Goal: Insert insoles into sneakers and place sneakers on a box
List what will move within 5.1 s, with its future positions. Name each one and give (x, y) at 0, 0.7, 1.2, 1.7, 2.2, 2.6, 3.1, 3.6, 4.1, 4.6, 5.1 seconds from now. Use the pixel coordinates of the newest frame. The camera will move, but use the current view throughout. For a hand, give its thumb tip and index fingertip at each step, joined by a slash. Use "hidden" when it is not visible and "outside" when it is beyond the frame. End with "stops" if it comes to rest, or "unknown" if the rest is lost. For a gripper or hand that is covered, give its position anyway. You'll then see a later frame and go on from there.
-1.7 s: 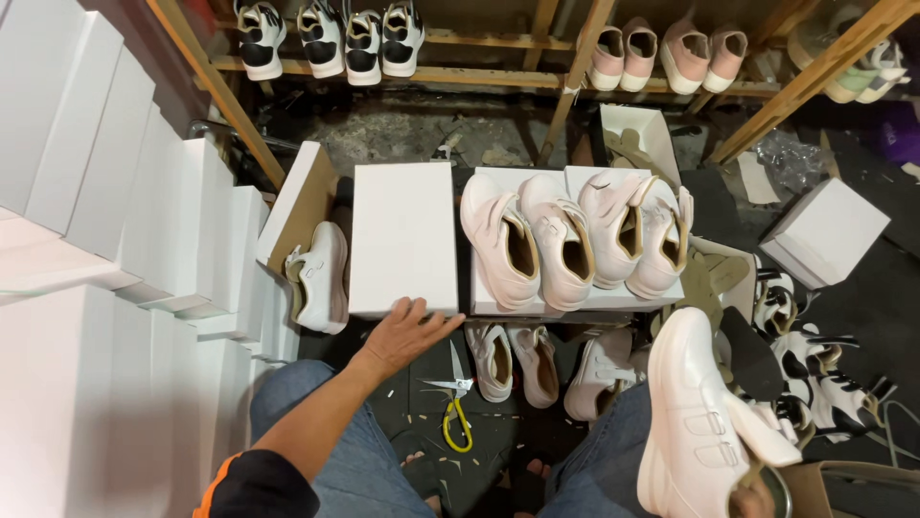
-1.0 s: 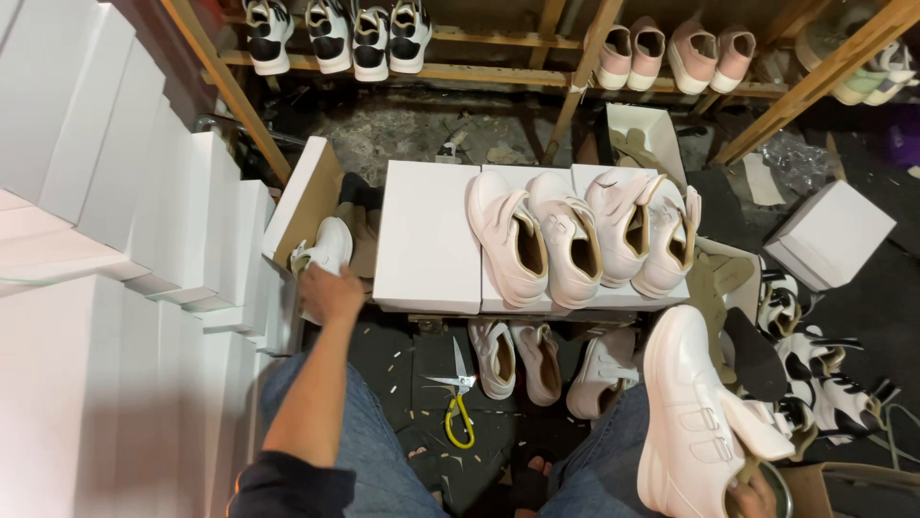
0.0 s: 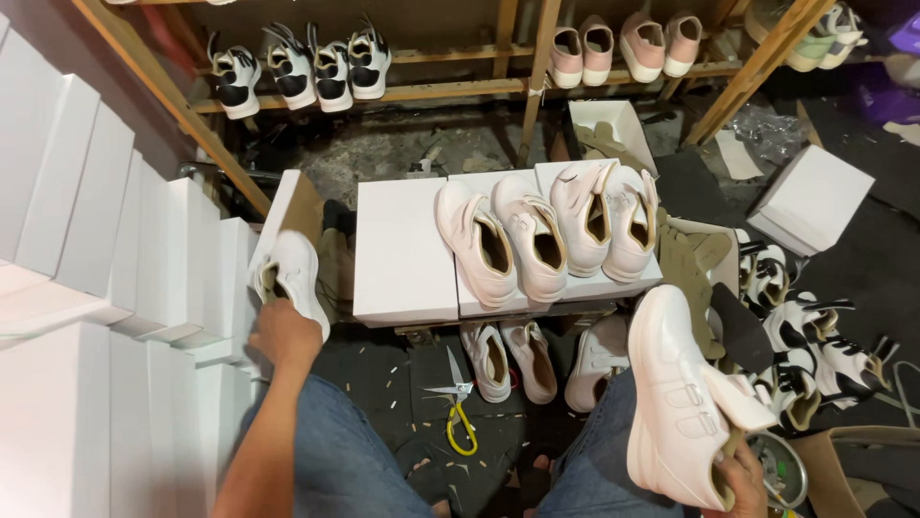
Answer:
white strap sneaker: (683, 403) (636, 401) (636, 445) (642, 447) (646, 444) (668, 446) (671, 444) (671, 444) (667, 444) (667, 442) (659, 441)
white strap sneaker: (292, 285) (383, 246) (384, 258) stops
olive insole with dark underside: hidden hidden hidden (701, 301) (710, 297) (740, 332) (567, 353) (536, 360) (746, 449) outside outside
left hand: (298, 326)/(300, 321) (431, 307)/(421, 269) (657, 449)/(652, 399) (637, 397)/(638, 376) (615, 415)/(623, 370) (670, 412)/(679, 383) (565, 352)/(560, 337) (509, 351)/(498, 329) (677, 442)/(673, 404) (701, 461)/(701, 448) (696, 465)/(669, 451)
right hand: (714, 461)/(718, 431) (681, 454)/(675, 428) (679, 497)/(672, 451) (678, 338)/(693, 319) (718, 327)/(713, 323) (787, 414)/(780, 402) outside unknown

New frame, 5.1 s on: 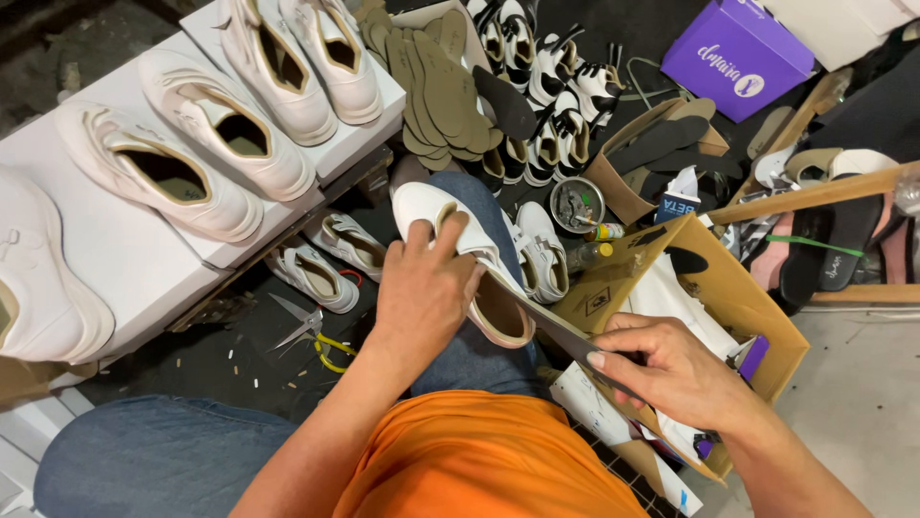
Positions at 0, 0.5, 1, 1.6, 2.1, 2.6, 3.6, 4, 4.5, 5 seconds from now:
olive insole with dark underside: (561, 334) (545, 317) (516, 298) (504, 278) (522, 308) (506, 295) (501, 295) (506, 296) hidden hidden
left hand: (486, 274)/(461, 276) (463, 277)/(482, 259) (469, 284)/(486, 265) (475, 281)/(479, 275) (467, 281)/(476, 281) (476, 288)/(483, 287) (468, 291)/(472, 292) (481, 295)/(486, 291) (492, 294)/(462, 231) (490, 265)/(483, 237)
right hand: (590, 357)/(597, 389) (590, 358)/(604, 377) (536, 303)/(560, 320) (508, 300)/(514, 305) (548, 350)/(551, 339) (521, 305)/(523, 314) (516, 357)/(522, 327) (532, 355)/(537, 345) (500, 355)/(503, 298) (512, 307)/(512, 254)

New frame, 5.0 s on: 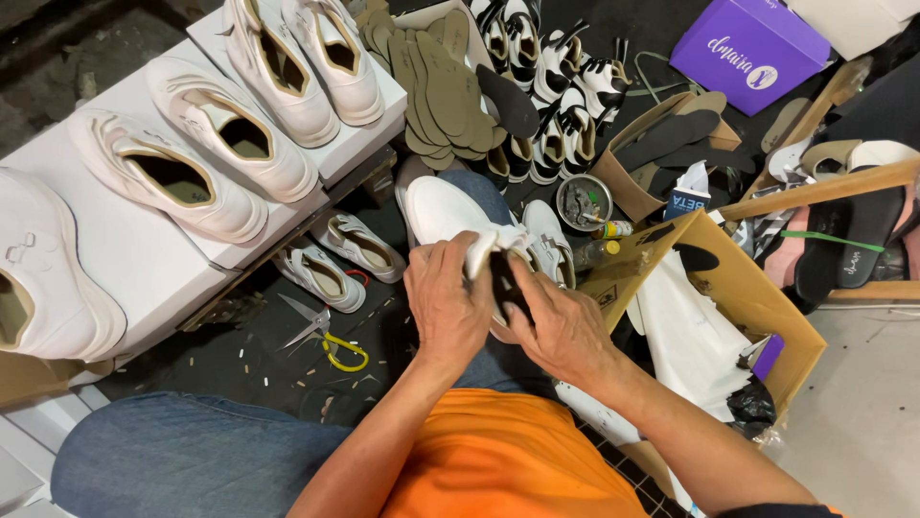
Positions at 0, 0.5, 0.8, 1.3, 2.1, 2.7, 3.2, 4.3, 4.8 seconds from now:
white strap sneaker: (471, 252) (466, 248) (465, 248) (478, 266) (119, 235) stops
white strap sneaker: (46, 269) (46, 269) (46, 269) (46, 269) outside outside outside (38, 287) outside
olive insole with dark underside: hidden hidden hidden hidden hidden hidden hidden (451, 82) (488, 171)
white strap sneaker: (168, 176) (168, 176) (168, 176) (168, 176) (168, 176) (158, 149) (156, 166) (192, 172) (192, 172)
left hand: (485, 264)/(477, 236) (483, 291)/(483, 254) (494, 294)/(481, 260) (378, 304)/(352, 270) (71, 339)/(29, 332) (74, 340)/(27, 332) (108, 337)/(74, 333) outside outside
right hand: (507, 306)/(506, 252) (510, 301)/(509, 247) (511, 302)/(510, 256) (519, 348)/(539, 342) (116, 286)/(154, 281) (173, 215)/(162, 186) (172, 272)/(115, 228) (450, 113)/(453, 116) (526, 181)/(518, 155)

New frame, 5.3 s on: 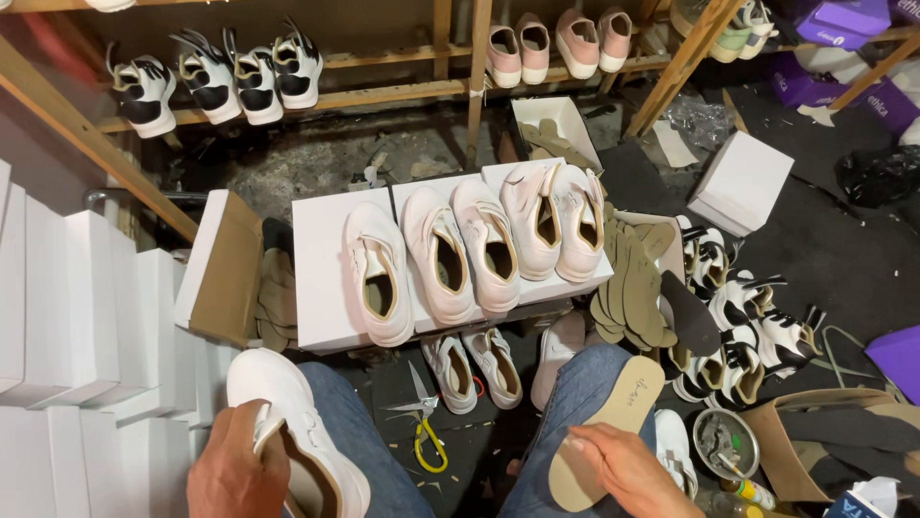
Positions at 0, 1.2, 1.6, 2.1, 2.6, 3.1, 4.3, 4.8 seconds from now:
white strap sneaker: (295, 432) (297, 452) (262, 467) (272, 457) (279, 443) stops
olive insole with dark underside: (607, 432) (521, 434) (406, 482) (350, 487) (353, 484) (399, 482) (391, 454) (367, 476)
left hand: (262, 438)/(269, 419) (228, 427)/(228, 410) (250, 432)/(278, 426) (253, 487)/(291, 472) (284, 458)/(282, 472) (284, 469)/(282, 470) (306, 449)/(313, 460) (314, 442)/(310, 457)
right hand: (580, 446)/(569, 433) (535, 475)/(528, 447) outside/(430, 506) (391, 510)/(398, 514) (396, 501)/(396, 497) (387, 514)/(393, 508) (331, 465)/(340, 459) (400, 511)/(399, 489)

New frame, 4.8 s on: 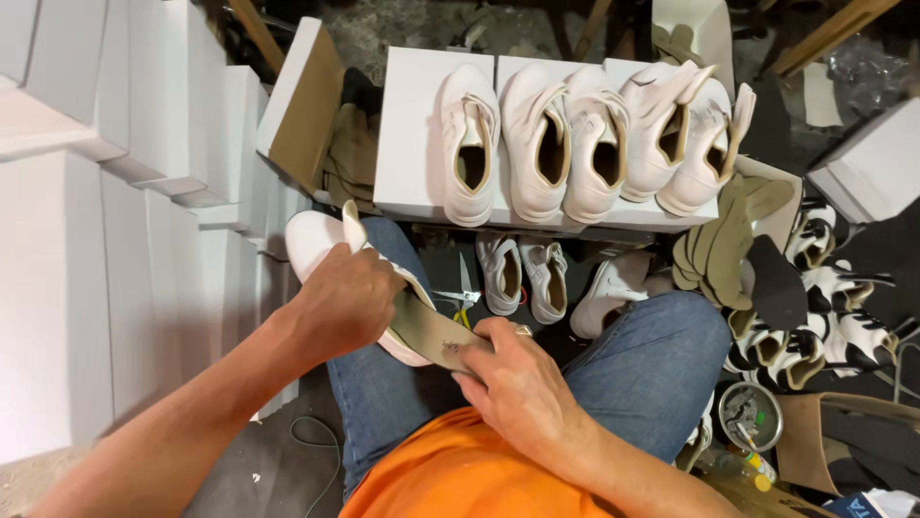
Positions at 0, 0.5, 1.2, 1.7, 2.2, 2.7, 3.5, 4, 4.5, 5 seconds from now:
white strap sneaker: (359, 281) (360, 278) (358, 287) (349, 291) (353, 288) (361, 298) (355, 294) (361, 292) (363, 289) (371, 226)
olive insole with dark underside: (434, 335) (401, 311) (399, 322) hidden hidden hidden hidden hidden hidden hidden
left hand: (382, 293)/(376, 306) (379, 311)/(385, 306) (370, 320)/(369, 323) (376, 322)/(379, 323) (402, 339)/(401, 348) (383, 373)/(364, 373) (368, 361)/(385, 370) (382, 357)/(383, 373) (382, 352)/(382, 368) (364, 255)/(382, 223)
right hand: (460, 374)/(462, 355) (390, 328)/(413, 337) (399, 373)/(420, 351) (406, 374)/(407, 362) (421, 364)/(419, 348) (429, 370)/(408, 368) (424, 377)/(415, 361) (418, 374)/(419, 356) (414, 380)/(418, 357) (395, 321)/(407, 318)

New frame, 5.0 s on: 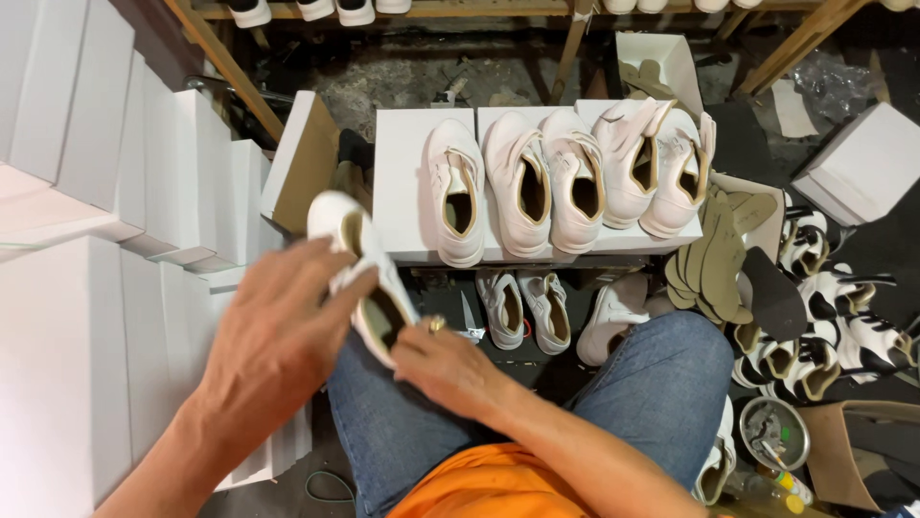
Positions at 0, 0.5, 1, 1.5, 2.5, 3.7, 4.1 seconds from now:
white strap sneaker: (364, 276) (399, 180) (402, 179) (407, 182) stops
white sneaker with open straps: (631, 163) (631, 163) (631, 163) (631, 163) (706, 168) (702, 190) (634, 169)
left hand: (356, 305)/(370, 274) (373, 282)/(371, 240) (425, 242)/(413, 208) (424, 246)/(410, 221) (401, 300)/(386, 264) (399, 297)/(381, 267) (395, 302)/(380, 269)
right hand: (394, 365)/(405, 361) (417, 264)/(406, 231) (534, 352)/(534, 322) (613, 251)/(630, 219) (679, 245)/(706, 240) (757, 237)/(745, 255) (629, 213)/(652, 221)

